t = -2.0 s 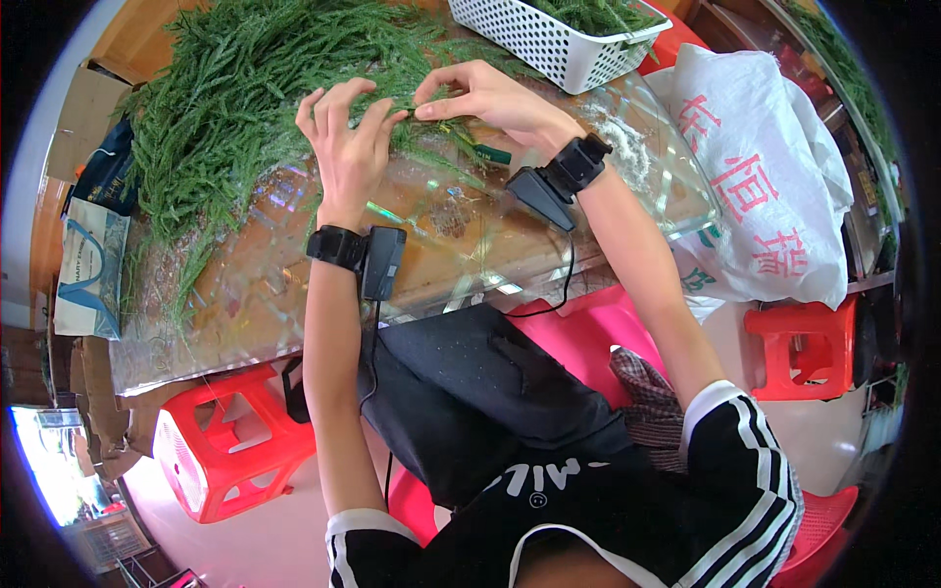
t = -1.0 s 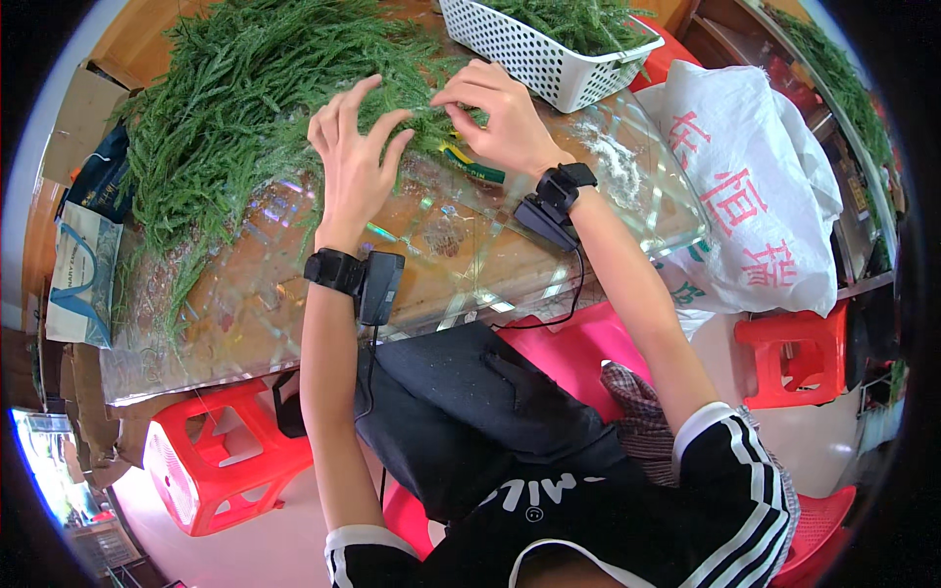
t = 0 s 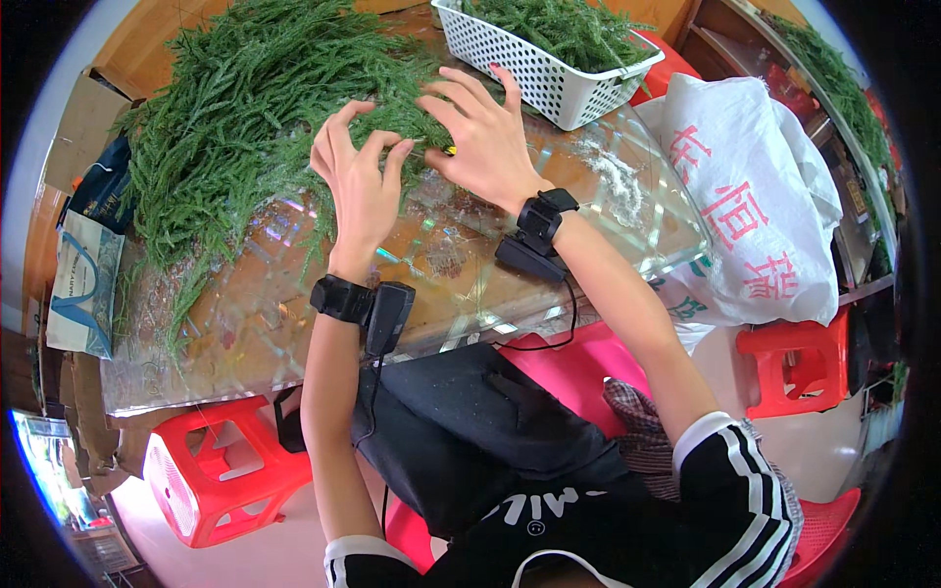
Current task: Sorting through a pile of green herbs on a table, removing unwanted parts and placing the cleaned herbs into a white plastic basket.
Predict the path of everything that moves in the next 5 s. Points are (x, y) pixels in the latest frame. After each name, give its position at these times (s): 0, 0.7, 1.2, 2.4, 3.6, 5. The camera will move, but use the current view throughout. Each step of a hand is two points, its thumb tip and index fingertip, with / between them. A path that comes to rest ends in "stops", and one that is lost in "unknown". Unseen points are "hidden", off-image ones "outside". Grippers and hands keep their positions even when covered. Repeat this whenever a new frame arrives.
yellow and green pliers: (451, 151) (453, 158) (453, 163) (534, 124) (524, 159) (483, 181)
green herb sprig: (410, 126) (394, 127) (402, 124) (398, 149) (439, 181) (450, 210)
left hand: (406, 145)/(396, 145) (395, 144)/(377, 148) (392, 142)/(375, 149) (373, 167)/(369, 160) (406, 181)/(410, 160) (422, 185)/(425, 178)
right hand: (431, 149)/(423, 103) (428, 136)/(410, 95) (484, 158)/(484, 125) (534, 152)/(525, 138) (532, 207)/(521, 147) (533, 202)/(499, 157)

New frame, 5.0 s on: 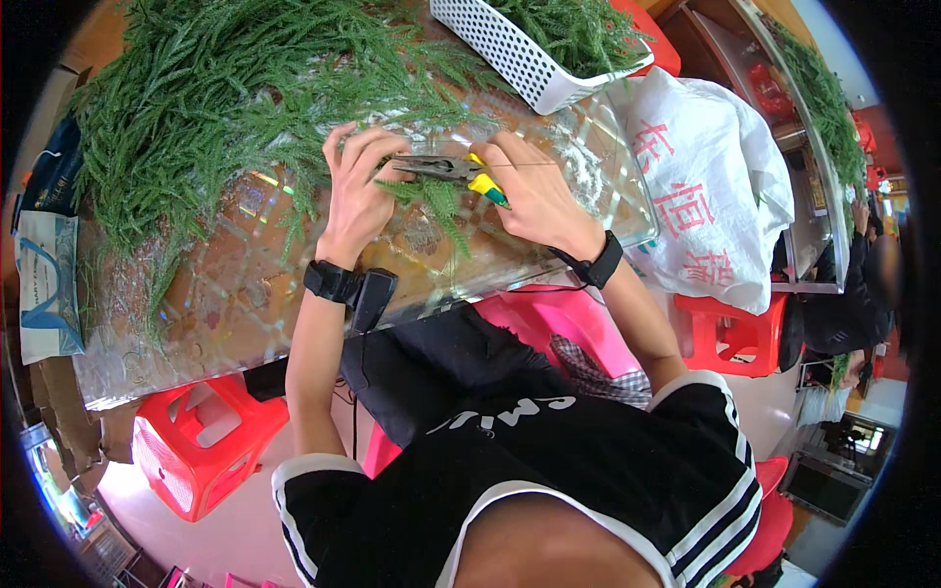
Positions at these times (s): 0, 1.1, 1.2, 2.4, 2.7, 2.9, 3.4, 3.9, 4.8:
yellow and green pliers: (462, 172) (433, 140) (434, 137) (478, 145) (487, 148) stops
green herb sprig: (428, 196) (401, 162) (402, 158) (385, 117) (396, 100) (399, 87) (432, 87) outside outside
left hand: (401, 169)/(406, 165) (371, 152)/(376, 147) (370, 150)/(373, 146) (356, 103)/(344, 107) (358, 83)/(365, 91) (350, 75)/(363, 71) (386, 78)/(399, 77) (294, 176)/(318, 166) (237, 435)/(238, 424)
right hand: (505, 191)/(479, 150) (467, 167)/(454, 131) (465, 163)/(454, 130) (397, 128)/(391, 51) (406, 98)/(392, 48) (415, 86)/(408, 44) (455, 102)/(454, 70) outside (506, 20)/(510, 21)

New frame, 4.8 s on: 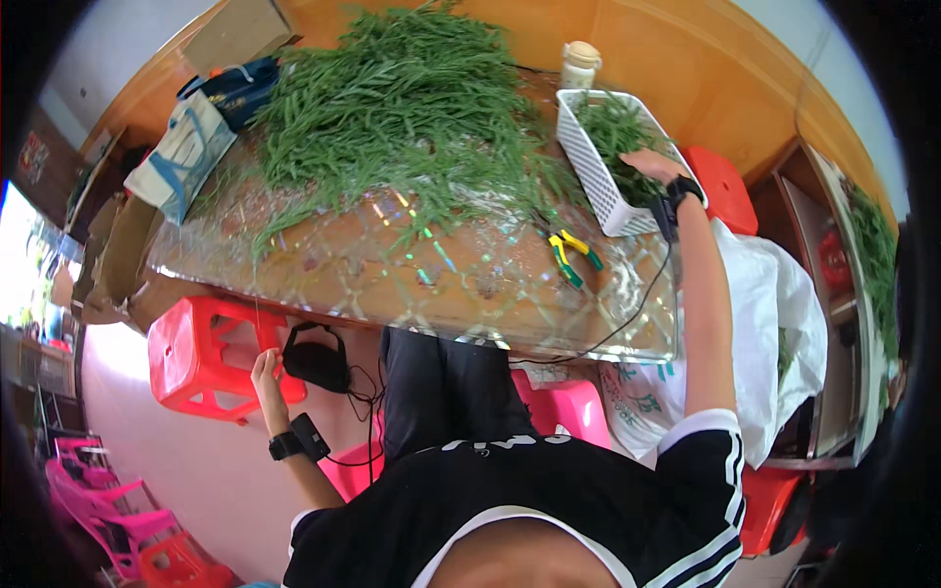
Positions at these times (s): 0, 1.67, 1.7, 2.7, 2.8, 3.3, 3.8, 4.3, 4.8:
left hand: (267, 353)/(273, 349) (361, 120)/(359, 106) (360, 120)/(357, 107) (349, 72)/(358, 59) (343, 80)/(352, 64) (333, 93)/(326, 82) (373, 115)/(372, 108) (347, 91)/(349, 91) (304, 63)/(297, 57)
right hand: (617, 159)/(622, 162) (635, 187)/(633, 178) (635, 187)/(633, 177) (631, 186)/(626, 176) (632, 187)/(627, 174) (626, 183)/(622, 168) (627, 187)/(624, 172) (626, 185)/(624, 168) (619, 187)/(616, 166)

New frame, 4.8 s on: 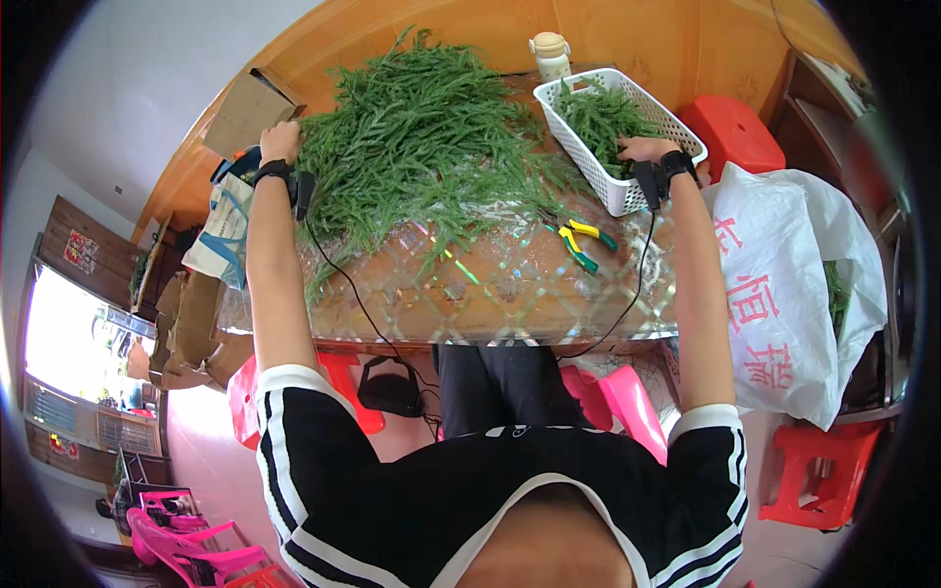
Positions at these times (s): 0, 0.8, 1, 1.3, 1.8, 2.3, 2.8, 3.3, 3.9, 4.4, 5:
green herb sprig: hidden hidden hidden (355, 157) (378, 62) (462, 106) (447, 70) (430, 94) (440, 108) outside (442, 135)
left hand: (300, 136)/(293, 133) (362, 146)/(357, 149) (366, 162)/(362, 158) (346, 183)/(342, 164) (321, 177)/(307, 163) (411, 216)/(398, 197) (398, 249)/(383, 234) (401, 251)/(387, 237) (399, 253)/(389, 243) (403, 254)/(395, 245) (405, 256)/(398, 248)
right hand: (617, 161)/(612, 142) (453, 121)/(448, 100) (399, 148)/(397, 137) (377, 159)/(374, 157) (449, 89)/(448, 80) (489, 129)/(490, 133) (495, 72)/(497, 59) (465, 117)/(468, 115) (487, 103)/(487, 103) (522, 65)/(530, 47) (483, 165)/(487, 162)

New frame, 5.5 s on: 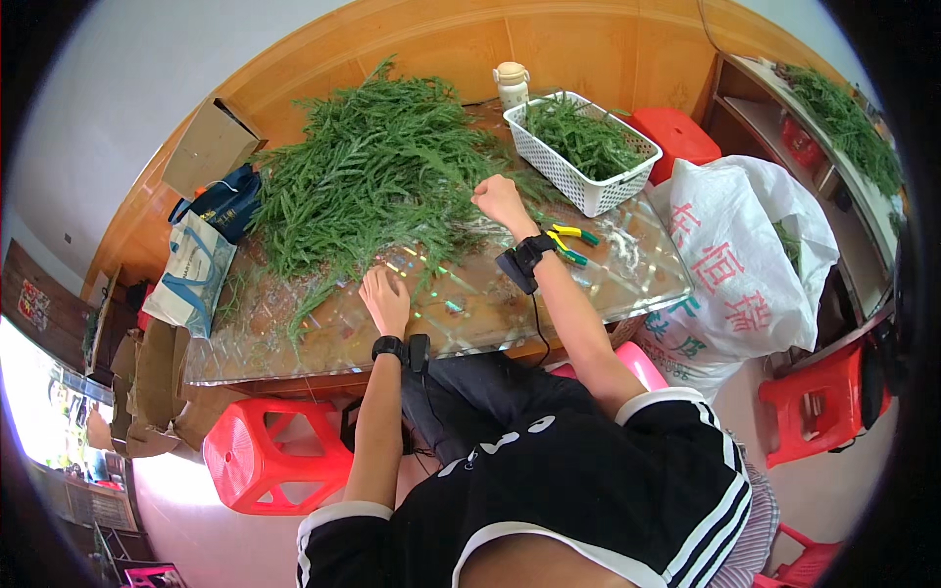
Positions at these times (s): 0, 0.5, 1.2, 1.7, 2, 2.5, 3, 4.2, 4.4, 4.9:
green herb sprig: (438, 165) (452, 130) (444, 184) (492, 133) (493, 135) (460, 195) (493, 65) hidden hidden hidden
right hand: (474, 200)/(476, 194) (500, 161)/(499, 153) (488, 203)/(482, 204) (492, 190)/(486, 187) (510, 182)/(509, 173) (501, 221)/(501, 220) (523, 168)/(522, 157) (508, 291)/(513, 254) stops

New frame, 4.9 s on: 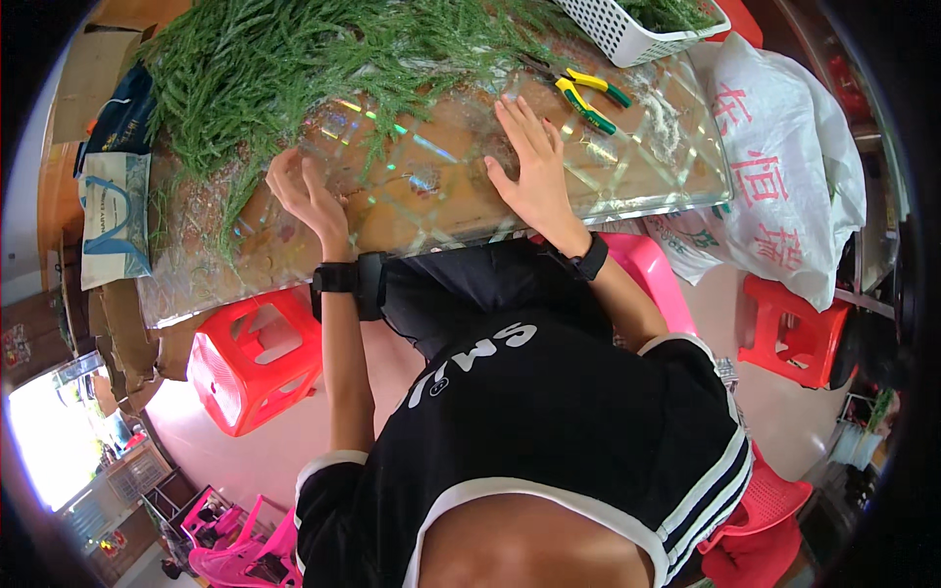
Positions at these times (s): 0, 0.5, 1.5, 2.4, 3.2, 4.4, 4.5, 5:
green herb sprig: hidden (430, 66) (462, 48) hidden (398, 43) (395, 54) (395, 56) hidden
left hand: (306, 162)/(296, 151) (432, 40)/(448, 46) (437, 60)/(449, 44) (388, 65)/(432, 54) (304, 99)/(302, 65) (295, 101)/(293, 74) stops
right hand: (493, 161)/(501, 106) (494, 160)/(507, 97) (486, 186)/(463, 137) (426, 118)/(409, 61) (487, 39)/(473, 33) (481, 40)/(475, 35) (480, 41)/(474, 35) unknown

